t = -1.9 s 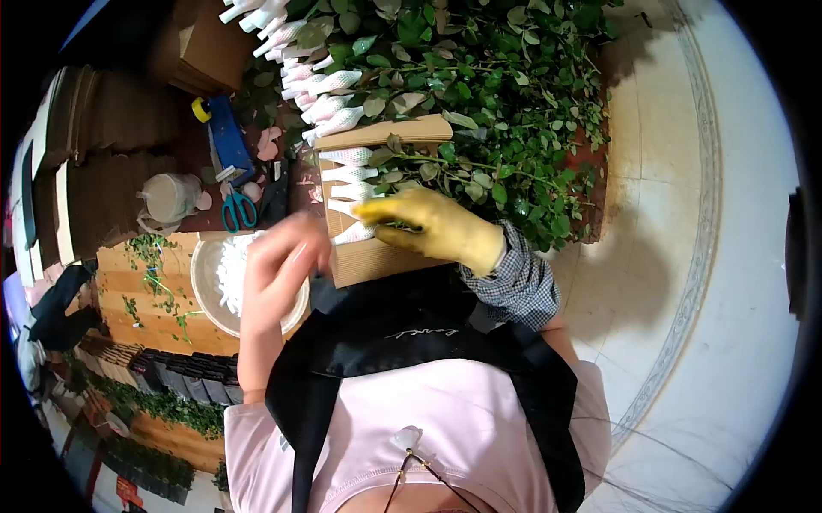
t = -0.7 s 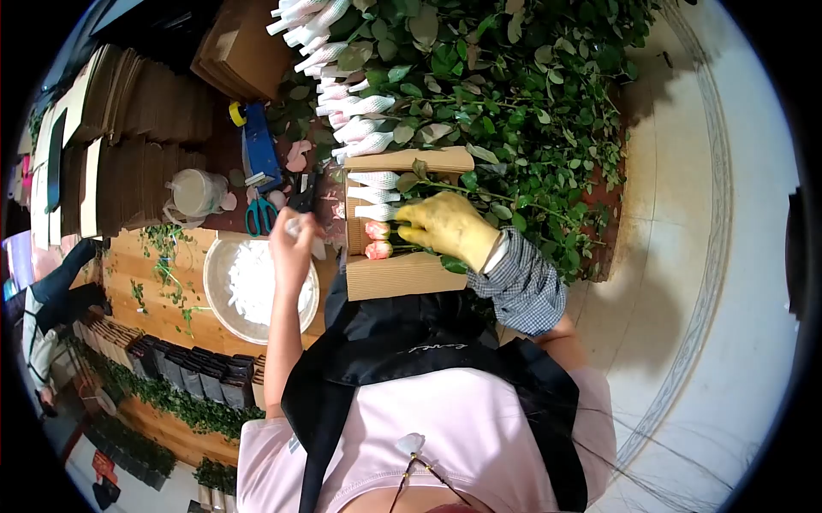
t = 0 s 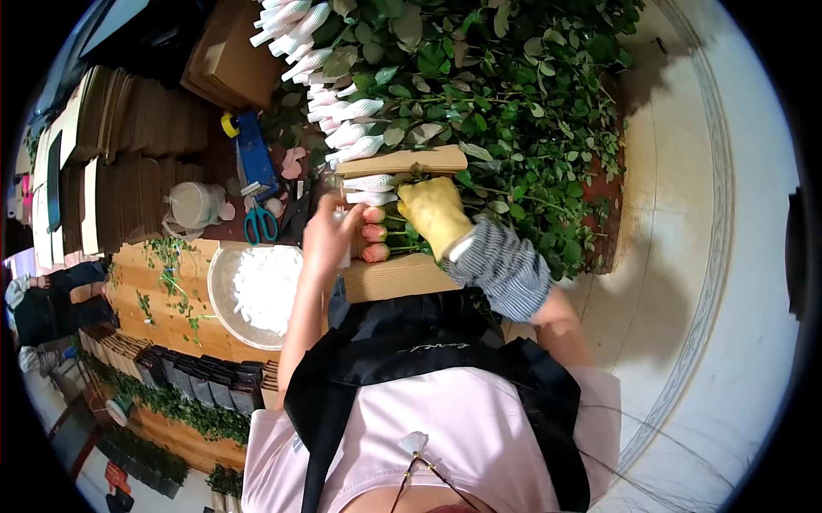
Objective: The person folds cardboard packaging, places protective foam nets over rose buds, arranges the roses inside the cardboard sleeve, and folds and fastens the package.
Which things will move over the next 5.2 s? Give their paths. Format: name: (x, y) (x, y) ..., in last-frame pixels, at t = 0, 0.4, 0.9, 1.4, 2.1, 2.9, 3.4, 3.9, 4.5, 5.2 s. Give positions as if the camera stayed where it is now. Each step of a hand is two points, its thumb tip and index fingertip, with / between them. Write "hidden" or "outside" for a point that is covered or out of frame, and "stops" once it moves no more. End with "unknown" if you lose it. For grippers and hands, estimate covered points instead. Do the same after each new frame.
white foam net: (371, 199) (320, 238) hidden hidden hidden hidden hidden hidden hidden hidden
white foam net: (370, 183) (370, 183) (254, 266) hidden hidden hidden hidden hidden hidden hidden
pink rose with leafy stem: (381, 183) (387, 182) (382, 184) (370, 187) (382, 193) (388, 203) (422, 253) hidden hidden hidden
left hand: (354, 205)/(343, 208) (304, 220)/(305, 227) (257, 275)/(239, 270) (363, 207)/(357, 197) (383, 212)/(363, 181) (406, 216)/(393, 195) (423, 260)/(429, 253) (297, 271)/(289, 264) (303, 325)/(298, 321) (302, 271)/(297, 263)
right hand: (408, 204)/(412, 203) (402, 198)/(418, 198) (402, 191)/(419, 195) (400, 189)/(402, 177) (399, 201)/(395, 181) (487, 207)/(503, 169) (474, 233)/(466, 213) (472, 223)/(465, 201) (532, 160)/(529, 147) (631, 147)/(633, 137)

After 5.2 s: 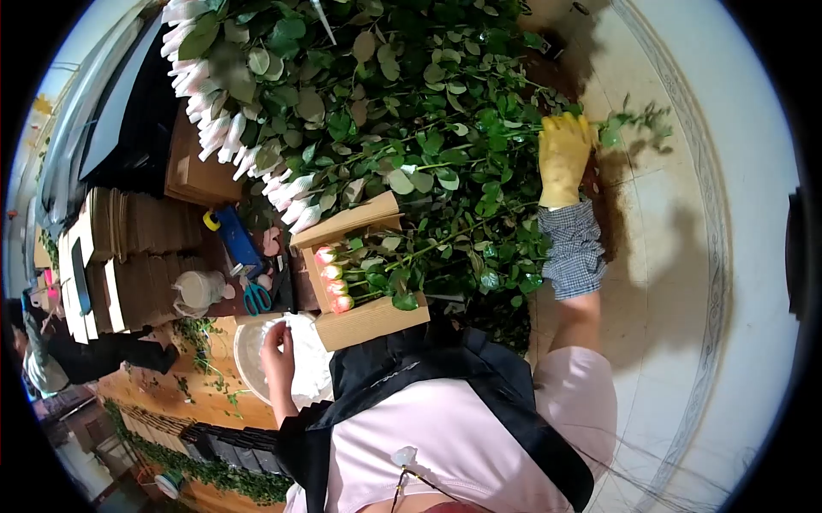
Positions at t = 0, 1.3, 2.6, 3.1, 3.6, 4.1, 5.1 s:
long-stemmed pink rose: (302, 218) (292, 296) (322, 249) stops
white foam net: (302, 219) (279, 300) hidden hidden hidden hidden hidden
left hand: (287, 330)/(283, 324) (243, 292)/(280, 281) (338, 308)/(324, 285) (342, 304)/(333, 288) (325, 290)/(319, 286) (339, 273)/(320, 261) (352, 303)/(344, 293)
right hand: (552, 126)/(550, 114) (496, 237)/(477, 226) (356, 300)/(357, 285) (348, 278)/(352, 276) (347, 272)/(351, 261) (343, 268)/(349, 264) (337, 261)/(330, 240)

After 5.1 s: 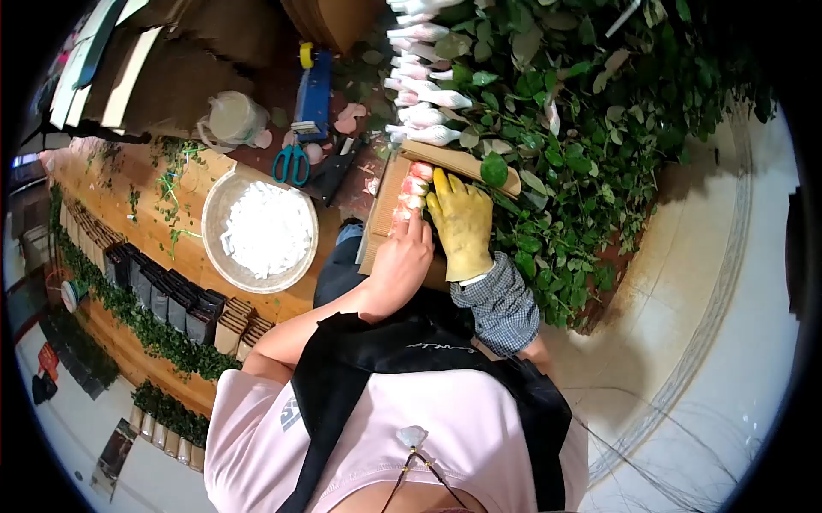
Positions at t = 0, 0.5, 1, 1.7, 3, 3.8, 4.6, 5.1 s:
small cardboard sheet: (118, 85) (138, 61) (331, 166) (428, 205) (434, 191) hidden hidden hidden
left hand: (419, 247)/(417, 231) (145, 82)/(119, 82) (323, 206)/(303, 146) (421, 242)/(437, 188) (404, 236)/(432, 201) (402, 232)/(388, 175) (340, 185)/(331, 169) (332, 193)/(335, 188)
right hand: (434, 197)/(443, 173) (461, 228)/(463, 191) (470, 255)/(469, 220) (432, 208)/(442, 206) (486, 204)/(489, 184) (464, 239)/(462, 233) (422, 242)/(409, 209) (424, 237)/(415, 214)

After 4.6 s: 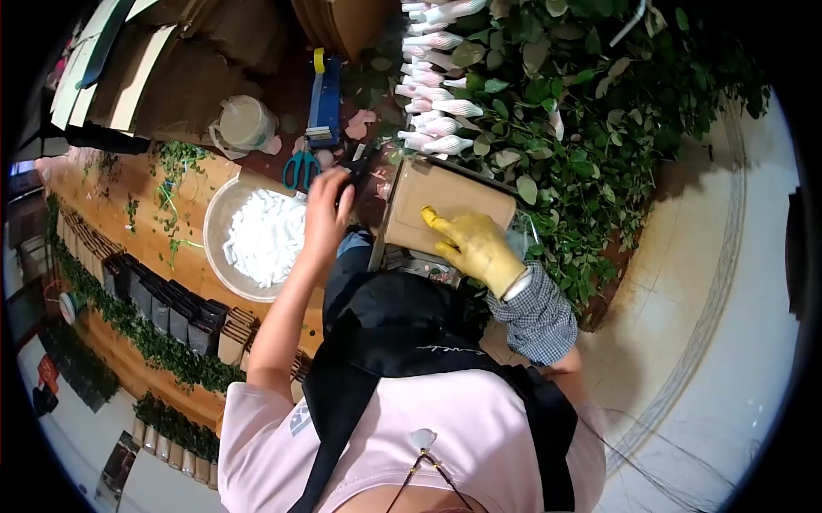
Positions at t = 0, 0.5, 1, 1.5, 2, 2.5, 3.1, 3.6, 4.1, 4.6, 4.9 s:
black stapler: (352, 171) (345, 179) (380, 234) (348, 251) (333, 221) (364, 161) (378, 176) (545, 288) (548, 284) (540, 289) (588, 315)
left hand: (356, 191)/(346, 174) (348, 198)/(350, 194) (360, 258)/(364, 230) (331, 263)/(344, 235) (324, 219)/(347, 196) (375, 160)/(380, 183) (367, 201)/(367, 203) (458, 248)/(483, 215) (455, 240)/(465, 235) (454, 239)/(469, 228) (458, 267)/(453, 244)
right hand: (440, 245)/(427, 213) (442, 240)/(433, 218) (444, 237)/(428, 211) (441, 237)/(426, 213) (441, 235)/(425, 211) (442, 233)/(429, 212) (454, 262)/(453, 232) (509, 303)/(519, 301) (494, 297)/(496, 288) (484, 286)/(478, 283) (537, 308)/(515, 310)

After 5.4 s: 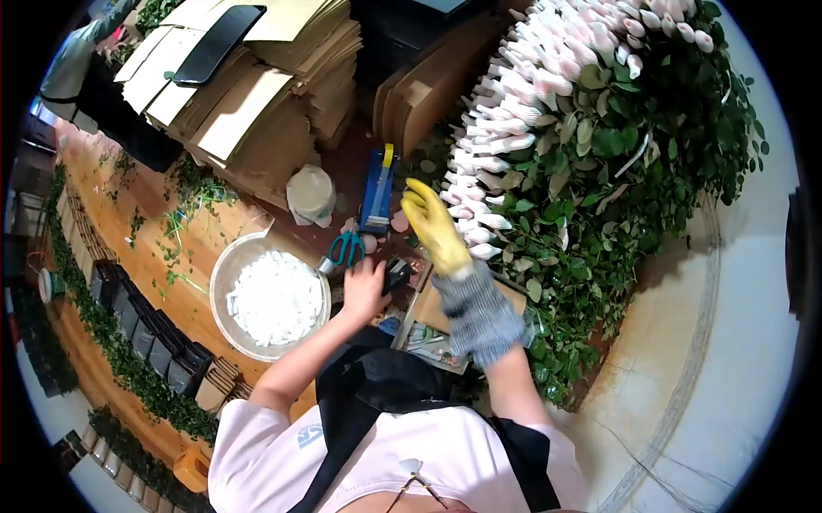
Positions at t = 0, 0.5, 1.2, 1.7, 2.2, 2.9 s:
black stapler: (392, 276) (360, 258) (436, 259) (436, 259) hidden hidden
strip of clear tape: hidden hidden hidden (373, 251) (433, 295) (518, 348)
left hand: (387, 295)/(382, 261) (357, 286)/(355, 263) (351, 278)/(354, 269) (360, 224)/(366, 230) (429, 247)/(430, 258) (506, 351)/(530, 324)
right hand: (405, 203)/(411, 183) (379, 236)/(384, 244) (442, 288)/(440, 276) (372, 279)/(367, 288) (437, 340)/(433, 347) (509, 373)/(503, 367)

